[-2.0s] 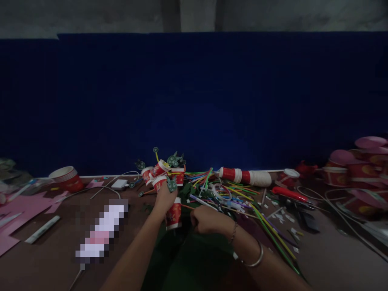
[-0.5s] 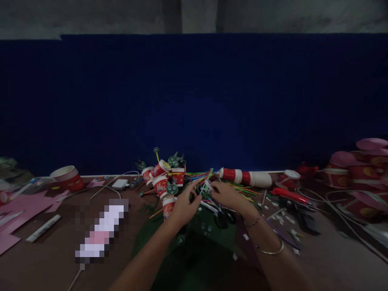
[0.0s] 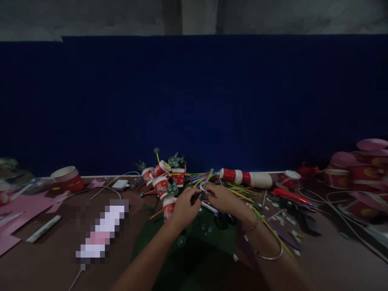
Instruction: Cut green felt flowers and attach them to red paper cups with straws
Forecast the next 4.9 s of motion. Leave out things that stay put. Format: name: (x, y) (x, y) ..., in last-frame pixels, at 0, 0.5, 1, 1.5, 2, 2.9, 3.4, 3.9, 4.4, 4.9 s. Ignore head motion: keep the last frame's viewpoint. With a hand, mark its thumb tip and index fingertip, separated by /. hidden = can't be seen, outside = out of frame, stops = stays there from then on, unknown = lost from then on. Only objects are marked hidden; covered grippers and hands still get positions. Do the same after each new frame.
small green felt flower: (201, 195) (196, 197) (196, 197) (198, 191) (190, 189) (194, 186) (192, 192) (197, 187) stops
left hand: (198, 199)/(203, 192) (197, 197)/(202, 191) (196, 197)/(200, 197) (194, 189)/(195, 191) (189, 184)/(193, 187) (191, 185)/(196, 184) unknown
right hand: (207, 194)/(206, 197) (205, 196)/(199, 197) (204, 194)/(204, 202) (203, 189)/(204, 199) (206, 187)/(205, 190) (199, 185)/(200, 188) (195, 196)/(196, 199) (202, 184)/(203, 188) stops

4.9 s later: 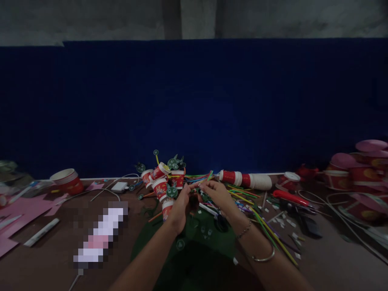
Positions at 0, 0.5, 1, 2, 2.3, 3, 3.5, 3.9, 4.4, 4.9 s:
left hand: (191, 184)/(202, 183) (190, 185)/(201, 185) (182, 181)/(190, 181) (189, 184)/(198, 184) (189, 184)/(200, 185) (198, 194)/(197, 198) (201, 195)/(198, 200) (195, 194)/(195, 197) (197, 198)/(196, 202) (196, 197)/(194, 201)
right hand: (200, 184)/(201, 189) (201, 185)/(204, 189) (196, 191)/(198, 196) (197, 202)/(195, 202) (198, 199)/(196, 198) (199, 188)/(198, 194) (199, 188)/(200, 192) (200, 189)/(197, 189) (199, 194)/(196, 198) (205, 186)/(202, 189)

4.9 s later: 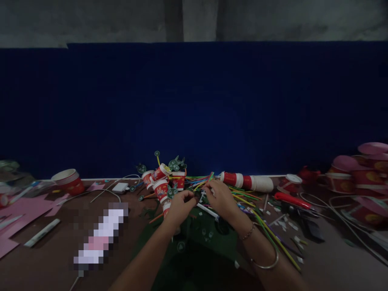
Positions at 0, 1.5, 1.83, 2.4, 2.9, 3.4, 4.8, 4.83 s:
red paper cup with orange straw: (167, 209) (167, 209) (175, 225) (180, 226) (191, 210) (192, 210) stops
left hand: (198, 199)/(195, 203) (198, 194)/(197, 196) (188, 190)/(187, 182) (184, 201)/(189, 197) (192, 200)/(193, 205) (194, 200)/(194, 205) (195, 206)/(198, 208) (195, 206)/(198, 208)
right hand: (206, 188)/(204, 191) (200, 195)/(200, 198) (202, 193)/(203, 197) (199, 206)/(199, 207) (201, 190)/(202, 191) (200, 193)/(202, 197) (202, 198)/(203, 202) (201, 198)/(203, 202)

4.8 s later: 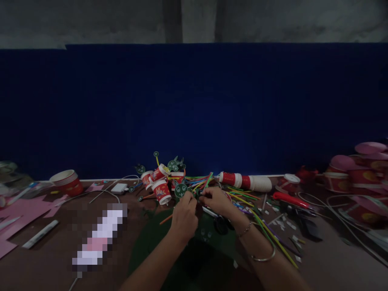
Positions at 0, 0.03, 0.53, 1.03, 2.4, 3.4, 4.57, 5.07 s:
right hand: (201, 198)/(202, 202) (201, 198)/(202, 202) (202, 198)/(204, 202) (198, 199)/(203, 201) (198, 199)/(201, 203) (196, 197)/(205, 205) (197, 196)/(208, 204) (194, 203)/(195, 203)

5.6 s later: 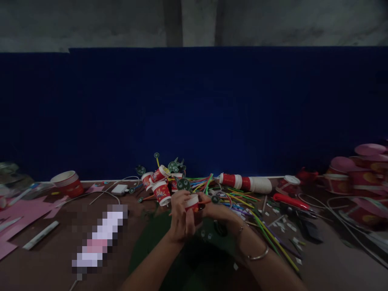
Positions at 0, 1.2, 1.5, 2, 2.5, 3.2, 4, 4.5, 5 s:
red paper cup with orange straw: (193, 206) (196, 199) (196, 198) (195, 197) (195, 197) (195, 197) (190, 196) stops
thin roll of white tape: hidden hidden (223, 201) (223, 201) (220, 200) (222, 200) (210, 204) (208, 208) (222, 197)
left hand: (186, 206)/(188, 197) (199, 204)/(196, 195) (189, 191)/(188, 196) (187, 208)/(190, 208) (195, 211)/(198, 211) (202, 228)/(208, 213) (197, 222)/(203, 213) (198, 223)/(202, 222) (193, 214)/(195, 214)
right hand: (195, 212)/(192, 200) (210, 213)/(212, 219) (190, 245)/(185, 240) (195, 227)/(191, 225) (217, 208)/(215, 208) (221, 204)/(220, 203) (207, 218)/(202, 211) (208, 226)/(200, 219) (219, 204)/(214, 201)

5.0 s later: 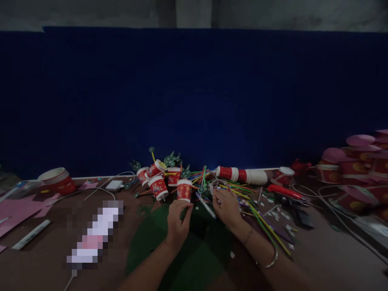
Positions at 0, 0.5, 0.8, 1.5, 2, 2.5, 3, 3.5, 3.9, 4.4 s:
black-handled scissors: (214, 216) (211, 214) (210, 214) (203, 204) stops
left hand: (190, 208)/(192, 207) (195, 209)/(196, 209) (198, 211)/(199, 206) (196, 208)/(196, 210) (194, 206)/(194, 203) (196, 207)/(195, 204) (196, 207)/(195, 207) (195, 207)/(192, 197) (198, 208)/(197, 210) (200, 211)/(198, 215)
right hand: (216, 197)/(211, 194) (218, 225)/(214, 224) (219, 227)/(215, 225) (205, 209)/(204, 210) (201, 207)/(203, 209) (200, 205)/(203, 208) (198, 206)/(202, 208) (201, 203)/(203, 207) (198, 207)/(202, 209) (200, 202)/(203, 209)

